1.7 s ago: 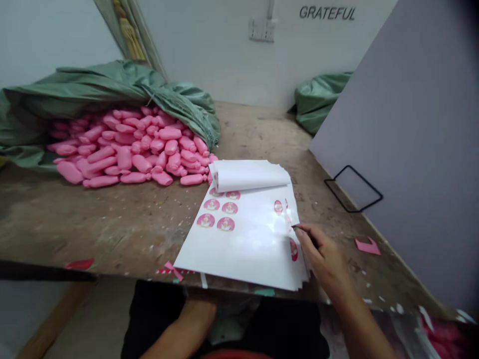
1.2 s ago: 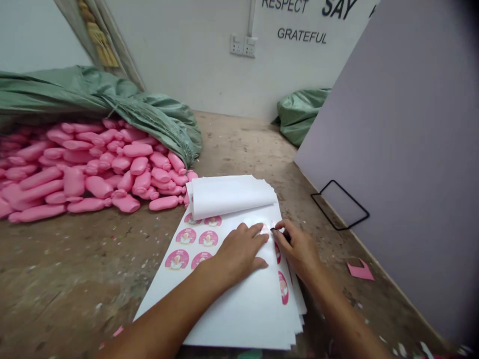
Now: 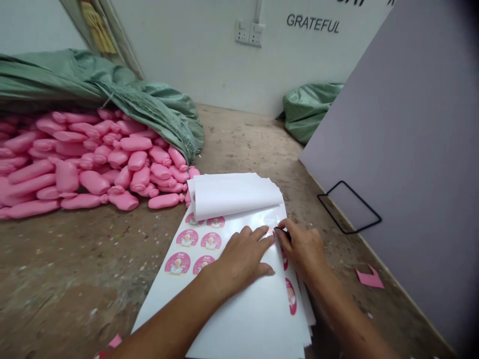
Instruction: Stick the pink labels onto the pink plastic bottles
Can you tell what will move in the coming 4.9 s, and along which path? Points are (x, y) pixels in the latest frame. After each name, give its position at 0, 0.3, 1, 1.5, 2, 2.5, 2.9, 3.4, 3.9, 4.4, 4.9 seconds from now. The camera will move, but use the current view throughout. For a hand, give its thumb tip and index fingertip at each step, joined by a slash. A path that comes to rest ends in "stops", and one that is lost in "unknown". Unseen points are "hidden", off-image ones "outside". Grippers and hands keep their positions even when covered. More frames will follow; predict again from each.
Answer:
black tweezers: (284, 232) (285, 232) (284, 231) (288, 231) (334, 254) (316, 292) (296, 316) outside (271, 358) (270, 355) (269, 354)
pink plastic bottle: (164, 201) (164, 201) (164, 201) (164, 201) (164, 201) (168, 202) (152, 222) outside outside stops
pink oval label: (271, 234) (271, 234) (271, 234) (269, 234) (308, 254) (285, 294) (268, 328) outside outside outside outside
left hand: (272, 273)/(277, 240) (272, 274)/(277, 239) (273, 274)/(276, 241) (266, 271)/(270, 243) (262, 284)/(266, 260) (166, 206)/(163, 198) (158, 238)/(157, 219) (200, 330)/(239, 307) (205, 339)/(238, 301) (210, 339)/(236, 300) outside/(235, 304)
right hand: (279, 230)/(279, 231) (278, 229)/(278, 230) (277, 228)/(277, 229) (278, 228)/(276, 222) (312, 254)/(312, 248) (287, 294)/(291, 276) (273, 315)/(278, 297) outside/(260, 333) outside/(259, 318) outside/(259, 317) outside/(255, 322)

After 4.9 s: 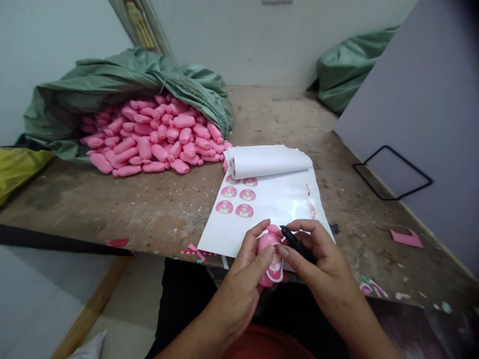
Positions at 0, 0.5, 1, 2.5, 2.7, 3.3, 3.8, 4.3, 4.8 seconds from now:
black tweezers: (298, 244) (296, 244) (307, 237) (318, 215) (294, 216) (298, 243) (312, 120) (253, 212) (262, 163)
pink plastic bottle: (269, 255) (270, 260) (275, 265) hidden hidden hidden hidden hidden hidden
white sheet of pink labels: (266, 207) (266, 207) (266, 207) (266, 207) (266, 207) (263, 207) (272, 153) (277, 180) (265, 143)
left hand: (271, 244)/(271, 222) (279, 257)/(273, 227) (278, 257)/(277, 229) (233, 274)/(250, 230) (230, 265)/(253, 237) (241, 235)/(241, 242) (237, 238)/(254, 215) (172, 172)/(177, 165) (181, 166)/(181, 163)
right hand: (281, 246)/(287, 231) (279, 245)/(279, 234) (290, 237)/(290, 231) (300, 218)/(298, 213) (283, 213)/(279, 207) (290, 245)/(287, 243) (304, 123)/(307, 125) (254, 214)/(241, 204) (257, 164)/(254, 159)

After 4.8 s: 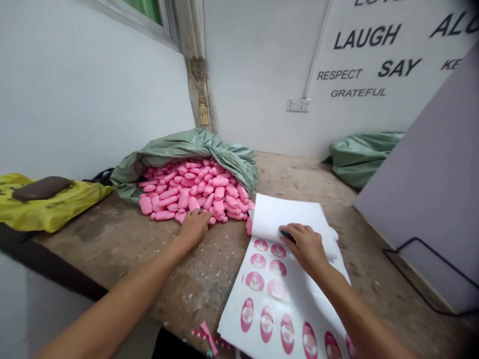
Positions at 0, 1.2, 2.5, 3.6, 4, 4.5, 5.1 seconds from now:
black tweezers: (288, 235) (341, 344) (330, 337) (336, 344) (332, 343) (344, 342) (336, 343)
pink plastic bottle: (210, 219) (283, 306) (285, 311) (283, 308) (284, 309) (291, 318) (303, 342)
white sheet of pink labels: (292, 217) (294, 236) stops
pink oval label: (310, 341) (310, 341) (310, 341) (310, 341) (310, 341) (323, 352) (315, 356)
left hand: (213, 223)/(212, 219) (299, 313)/(294, 293) (299, 303)/(290, 287) (293, 300)/(288, 286) (294, 301)/(287, 284) (299, 305)/(298, 293) (289, 300)/(314, 311)
right hand: (283, 235)/(280, 229) (330, 334)/(323, 331) (322, 333)/(317, 331) (329, 339)/(325, 335) (317, 330)/(326, 338) (333, 337)/(330, 334) (320, 338)/(318, 331)

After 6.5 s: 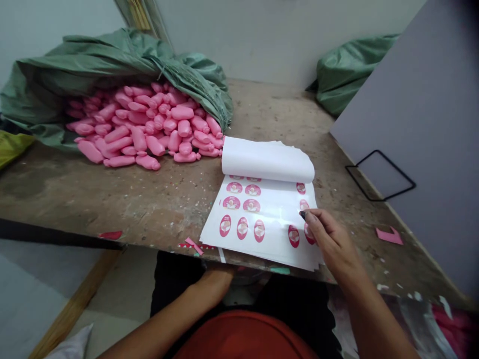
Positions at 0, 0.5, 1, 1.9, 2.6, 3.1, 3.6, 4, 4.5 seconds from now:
black tweezers: (304, 215) (278, 228) (276, 227) (279, 228) (274, 231) (280, 230) (288, 230) (292, 235) (275, 241)
pink plastic bottle: (186, 158) (186, 158) (186, 158) (186, 158) (186, 158) (186, 158) (187, 157) (197, 184) (250, 242)
pink oval label: (259, 230) (259, 230) (259, 230) (259, 230) (258, 231) (262, 232) (268, 233) (269, 237) (253, 248)
left hand: (250, 267)/(260, 261) (259, 246)/(267, 228) (258, 245)/(264, 213) (247, 230)/(258, 210) (247, 231)/(257, 208) (205, 179)/(211, 174) (193, 158)/(188, 151) (204, 185)/(200, 169) (235, 214)/(256, 218)
right hand: (307, 217)/(301, 219) (272, 226)/(270, 224) (270, 225)/(269, 225) (270, 225)/(272, 227) (263, 227)/(271, 229) unknown

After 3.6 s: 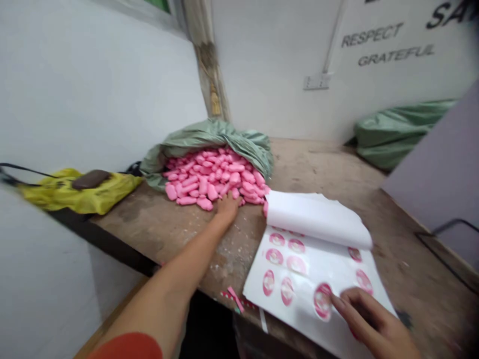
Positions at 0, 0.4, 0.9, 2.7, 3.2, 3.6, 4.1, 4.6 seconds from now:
black tweezers: (347, 304) (354, 314) (333, 315) (353, 317) (342, 287) (332, 260) (323, 235) (309, 288)
pink plastic bottle: (235, 200) (245, 229) (300, 307) hidden hidden hidden hidden hidden
pink plastic bottle: (204, 203) (204, 203) (204, 203) (204, 203) (204, 203) (207, 205) (214, 209) (281, 256)
pink oval label: (323, 301) (325, 308) (307, 317) hidden hidden hidden hidden hidden
left hand: (241, 203)/(238, 197) (255, 233)/(251, 217) (287, 269)/(308, 279) unknown
right hand: (331, 293)/(340, 314) (336, 303)/(346, 322) (317, 309)/(324, 324) (329, 310)/(338, 315) (326, 281)/(324, 281) unknown

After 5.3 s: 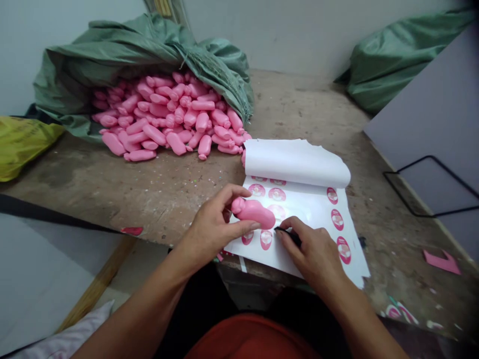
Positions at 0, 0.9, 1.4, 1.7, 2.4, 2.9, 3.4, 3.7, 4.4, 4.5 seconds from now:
black tweezers: (290, 234) (286, 235) (296, 238) (303, 233) (299, 235) (297, 234) (300, 237) (305, 245) (309, 241) (309, 241)
pink plastic bottle: (254, 213) (247, 212) (246, 213) (252, 223) (269, 240) (270, 243) (270, 242) (274, 245) stops
pink oval label: (266, 238) (266, 238) (267, 237) (277, 241) (273, 246) (273, 247) (272, 245) (276, 251) stops
left hand: (256, 222)/(253, 199) (252, 201)/(251, 196) (252, 202)/(252, 197) (262, 210)/(262, 204) (258, 213)/(281, 215) (265, 219)/(279, 215) (266, 221)/(277, 218) (273, 224)/(282, 219) (263, 217)/(285, 218) (264, 218)/(285, 219)
right hand: (282, 231)/(280, 231) (277, 233)/(278, 231) (276, 231)/(289, 242) (289, 230)/(292, 235) (286, 236)/(285, 232) (283, 234)/(284, 233) (289, 236)/(287, 233) (283, 244)/(288, 248) (287, 239)/(287, 244) (286, 239)/(287, 244)

